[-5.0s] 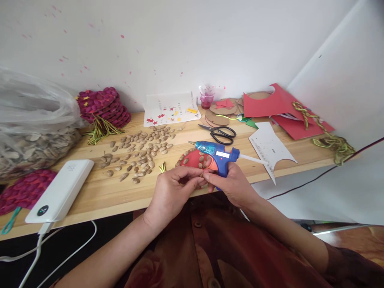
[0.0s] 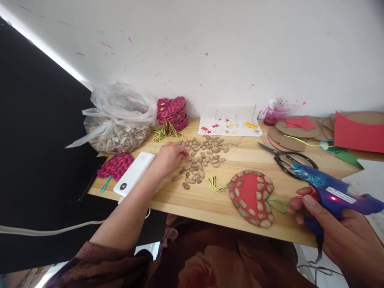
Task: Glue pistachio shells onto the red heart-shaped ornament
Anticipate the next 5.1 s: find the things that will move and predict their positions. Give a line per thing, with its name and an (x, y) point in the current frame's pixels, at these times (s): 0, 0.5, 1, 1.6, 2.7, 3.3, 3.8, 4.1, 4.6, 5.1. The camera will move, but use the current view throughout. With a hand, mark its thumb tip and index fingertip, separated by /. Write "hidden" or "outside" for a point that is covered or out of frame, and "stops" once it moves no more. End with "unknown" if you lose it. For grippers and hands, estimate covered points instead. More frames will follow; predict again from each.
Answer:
pistachio shell: hidden hidden hidden hidden (182, 189) (174, 185) (181, 188) (181, 189) (183, 189) (189, 192)
left hand: (181, 154)/(187, 156) (178, 158)/(180, 158) (178, 170)/(179, 170) (178, 170)/(179, 171) (185, 184)/(184, 185) (181, 188)/(182, 187) (176, 186)/(176, 188) (177, 187)/(178, 189) (178, 188)/(180, 191) (187, 191)/(188, 193)

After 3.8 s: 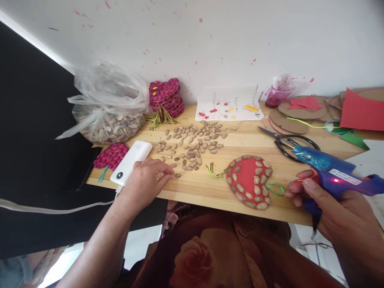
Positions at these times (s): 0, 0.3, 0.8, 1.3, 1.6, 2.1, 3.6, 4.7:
pistachio shell: (178, 175) (178, 176) (180, 176) (186, 178) (203, 172) (250, 163) (252, 163) hidden
left hand: (173, 173)/(172, 175) (174, 174)/(175, 177) (175, 176)/(177, 178) (184, 178)/(185, 180) (199, 171)/(200, 173) (245, 162)/(244, 165) (247, 164)/(245, 165) (180, 153)/(178, 156)
right hand: (297, 179)/(301, 178) (296, 179)/(301, 178) (298, 180)/(299, 178) (298, 180)/(299, 179) (301, 179)/(299, 179) (307, 179)/(300, 179) (308, 181)/(301, 180) (298, 183)/(297, 182)

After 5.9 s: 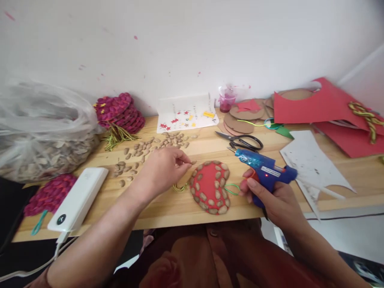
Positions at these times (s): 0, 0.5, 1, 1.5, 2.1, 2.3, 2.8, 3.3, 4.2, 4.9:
blue hot glue gun: (266, 170) (269, 171) (268, 171) (269, 171) (269, 171) (269, 171) (269, 171) (269, 171) (269, 172) (273, 175)
pistachio shell: (193, 162) (197, 161) (200, 160) (206, 168) (211, 170) (211, 169) (211, 169) (206, 164) (211, 168) (211, 167)
left hand: (186, 163)/(188, 164) (207, 170)/(203, 173) (198, 161)/(195, 166) (201, 168)/(202, 171) (206, 171)/(205, 171) (205, 170)/(205, 172) (205, 168)/(204, 169) (201, 163)/(203, 164) (206, 169)/(205, 171) (214, 170)/(208, 172)
right hand: (247, 178)/(246, 178) (251, 180)/(247, 179) (251, 181)/(248, 179) (252, 181)/(249, 179) (252, 181)/(248, 180) (252, 181)/(248, 180) (251, 181)/(249, 179) (251, 181)/(248, 179) (251, 181)/(248, 180) (257, 182)/(250, 181)

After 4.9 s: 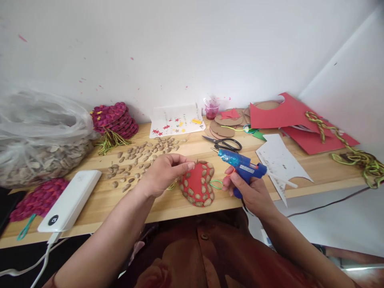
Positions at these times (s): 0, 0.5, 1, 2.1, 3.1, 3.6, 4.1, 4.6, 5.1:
blue hot glue gun: (243, 167) (244, 189) (245, 197) (244, 196) (241, 198) (240, 201) (240, 200) (240, 199) (244, 169)
pistachio shell: (194, 163) (192, 176) (190, 182) (191, 183) (188, 178) (189, 177) (190, 177) (190, 177) (189, 170)
left hand: (197, 165)/(193, 169) (194, 180)/(189, 184) (191, 188)/(188, 188) (192, 189)/(189, 188) (188, 182)/(185, 185) (190, 181)/(188, 183) (190, 181)/(187, 183) (190, 180)/(188, 182) (192, 171)/(190, 171)
right hand: (231, 173)/(227, 174) (234, 200)/(221, 202) (231, 208)/(225, 223) (230, 207)/(224, 215) (228, 211)/(225, 226) (227, 214)/(225, 228) (227, 213)/(226, 227) (226, 211)/(225, 227) (237, 172)/(230, 179)

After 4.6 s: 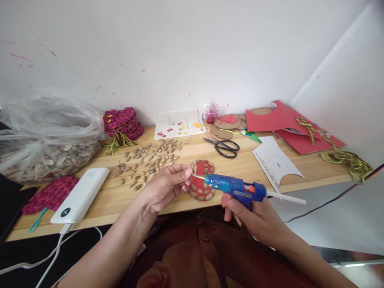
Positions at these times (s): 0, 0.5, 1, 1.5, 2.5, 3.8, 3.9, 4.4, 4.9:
blue hot glue gun: (238, 189) (241, 163) (235, 157) (234, 157) stops
left hand: (195, 171)/(193, 174) (196, 167)/(193, 167) (197, 164)/(198, 168) (195, 165)/(195, 168) (196, 164)/(194, 169) (192, 165)/(195, 165) (194, 164)/(195, 166) stops
right hand: (226, 199)/(226, 215) (236, 165)/(229, 174) (230, 158)/(224, 166) (227, 160)/(222, 167) (226, 161)/(221, 168) stops

